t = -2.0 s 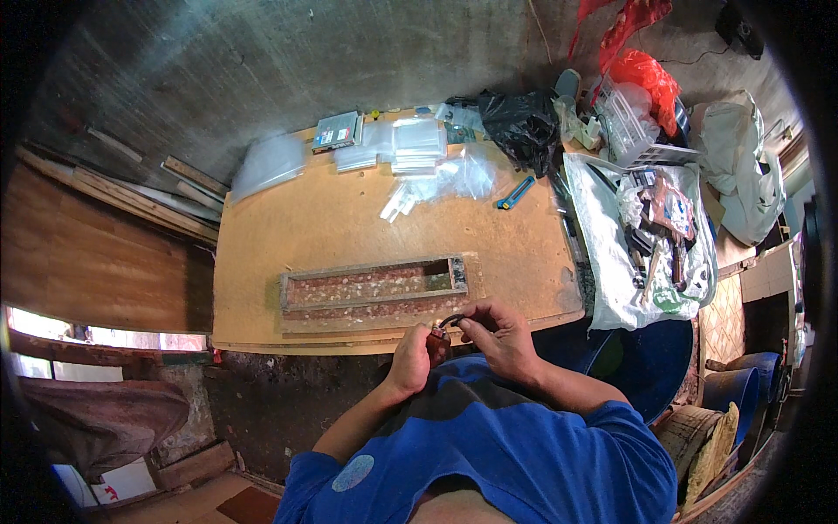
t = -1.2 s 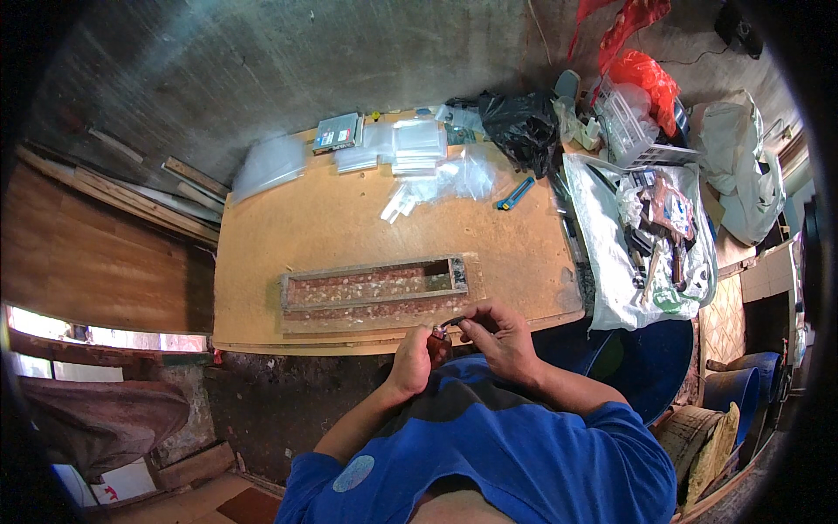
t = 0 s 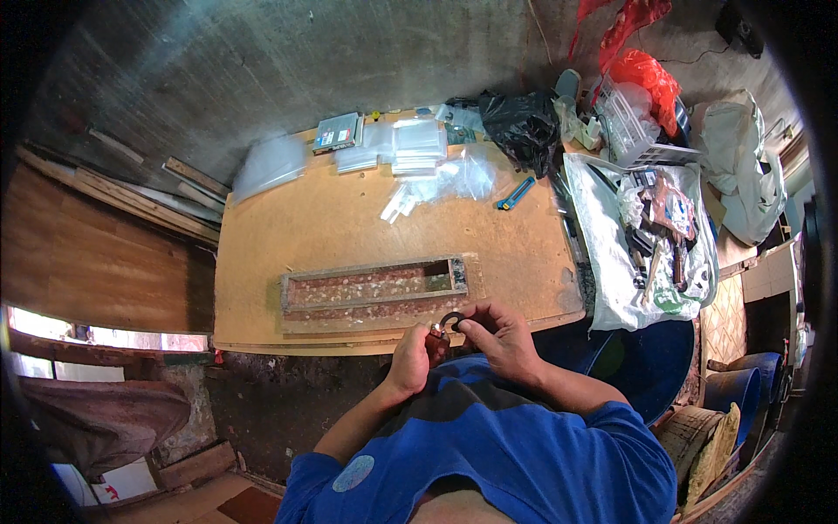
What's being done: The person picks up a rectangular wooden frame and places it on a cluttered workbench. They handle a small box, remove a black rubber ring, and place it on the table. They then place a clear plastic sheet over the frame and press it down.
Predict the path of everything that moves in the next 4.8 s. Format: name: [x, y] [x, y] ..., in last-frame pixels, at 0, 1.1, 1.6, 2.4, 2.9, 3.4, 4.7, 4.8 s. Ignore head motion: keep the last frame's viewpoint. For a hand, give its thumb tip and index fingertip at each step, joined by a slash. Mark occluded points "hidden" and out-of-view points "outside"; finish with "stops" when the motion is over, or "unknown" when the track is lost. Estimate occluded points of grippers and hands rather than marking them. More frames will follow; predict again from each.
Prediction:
orange lighter: [437, 342] [433, 341] [400, 328] [412, 329] [408, 330] [410, 330] [444, 330] [449, 328]
black C-shaped rubber ring: [452, 316] [457, 315] [592, 217] [510, 296] [478, 316] [519, 287] [576, 286] [576, 286]
left hand: [423, 322]/[440, 339] [416, 317]/[438, 342] [371, 302]/[407, 334] [384, 304]/[419, 333] [384, 306]/[419, 334] [378, 305]/[412, 339] [409, 306]/[433, 338] [415, 305]/[438, 337]
right hand: [463, 326]/[460, 315] [468, 319]/[467, 309] [594, 235]/[591, 221] [525, 307]/[509, 282] [503, 331]/[482, 302] [524, 295]/[524, 286] [516, 324]/[518, 319] [541, 305]/[544, 304]

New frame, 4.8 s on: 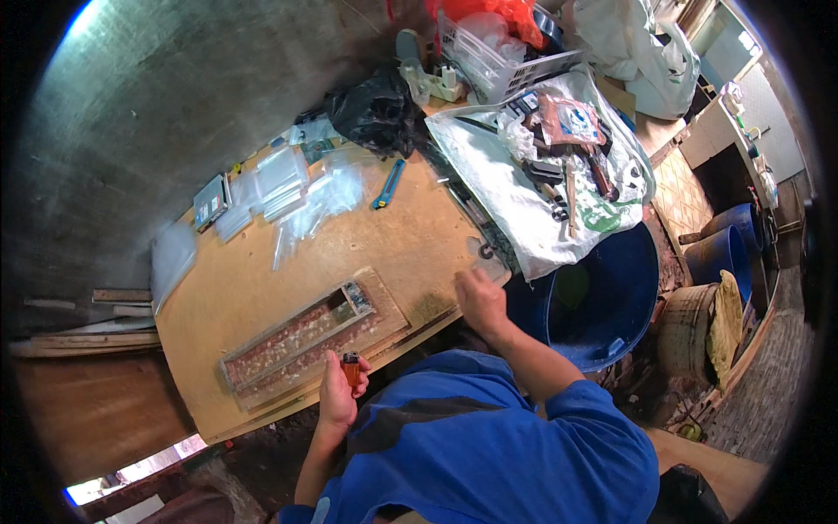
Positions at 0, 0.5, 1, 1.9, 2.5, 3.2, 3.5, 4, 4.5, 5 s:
orange lighter: [350, 368] [351, 369] [356, 365] [451, 242] [519, 198] [518, 205] stops
left hand: [324, 350]/[361, 367] [324, 352]/[362, 368] [330, 353]/[369, 361] [343, 355]/[365, 337] [334, 360]/[353, 346] [247, 394]/[239, 392] [247, 382]/[238, 377] [252, 388]/[242, 384] [255, 385]/[241, 379] [243, 384]/[237, 376]
right hand: [459, 286]/[462, 283] [486, 258]/[489, 255] [479, 262]/[483, 259] [466, 238]/[464, 240] [535, 196]/[534, 200] [384, 304]/[384, 288] [384, 305]/[384, 287] [387, 304]/[389, 287] [390, 304]/[394, 289] [393, 299]/[399, 286]

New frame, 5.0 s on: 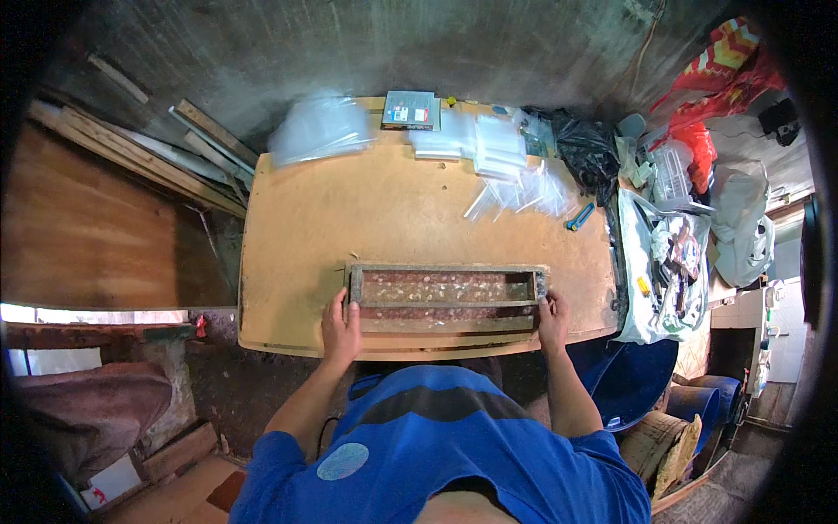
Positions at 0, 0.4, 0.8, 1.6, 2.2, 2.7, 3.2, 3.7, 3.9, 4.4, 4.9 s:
clear plastic sheet: hidden hidden hidden [312, 125] [365, 73] [489, 289] [529, 306] [516, 328] [512, 323] [511, 316] [521, 329]
left hand: [355, 305]/[342, 291] [331, 285]/[315, 267] [336, 289]/[322, 269] [344, 288]/[331, 266] [339, 284]/[324, 265] [356, 269]/[362, 260] [469, 300]/[475, 291] [459, 314]/[463, 303] [461, 323]/[454, 289] [443, 322]/[449, 307] [465, 323]/[464, 297]
right hand: [542, 301]/[547, 293] [525, 246]/[535, 236] [417, 185]/[420, 172] [347, 129]/[351, 131] [399, 95]/[401, 95] [550, 275]/[541, 264] [586, 324]/[581, 315] [568, 325]/[563, 326] [566, 324]/[557, 326] [562, 319]/[555, 318] [560, 328]/[551, 327]

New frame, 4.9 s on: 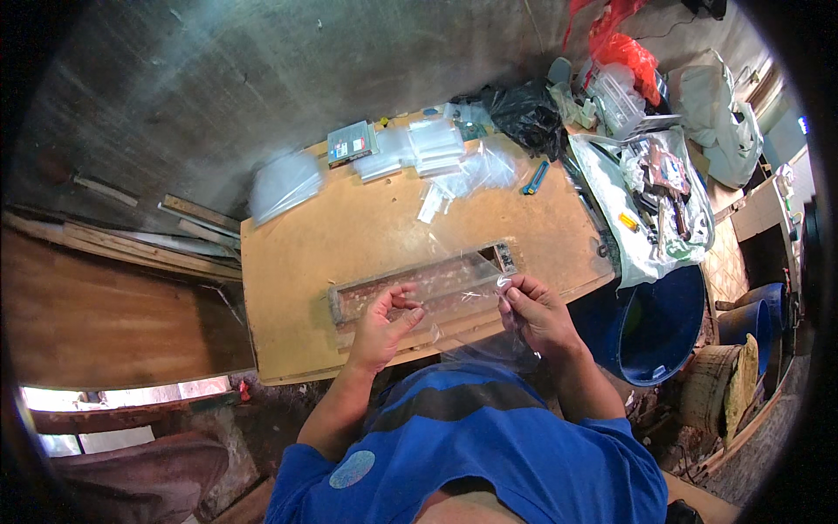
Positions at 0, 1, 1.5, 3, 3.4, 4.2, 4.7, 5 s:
clear plastic sheet: [469, 301] [438, 342] [413, 354] [386, 298] [381, 296] [408, 307] [421, 290] [421, 290]
left hand: [421, 311]/[416, 289] [413, 378]/[426, 372] [351, 328]/[362, 319] [303, 278]/[312, 277] [293, 280]/[301, 276] [355, 349]/[354, 344] [336, 327]/[321, 316] [340, 321]/[330, 311]
right hand: [510, 289]/[501, 291] [459, 353]/[450, 354] [427, 339]/[408, 369] [471, 254]/[478, 252] [478, 248]/[481, 239] [476, 332]/[468, 324] stops

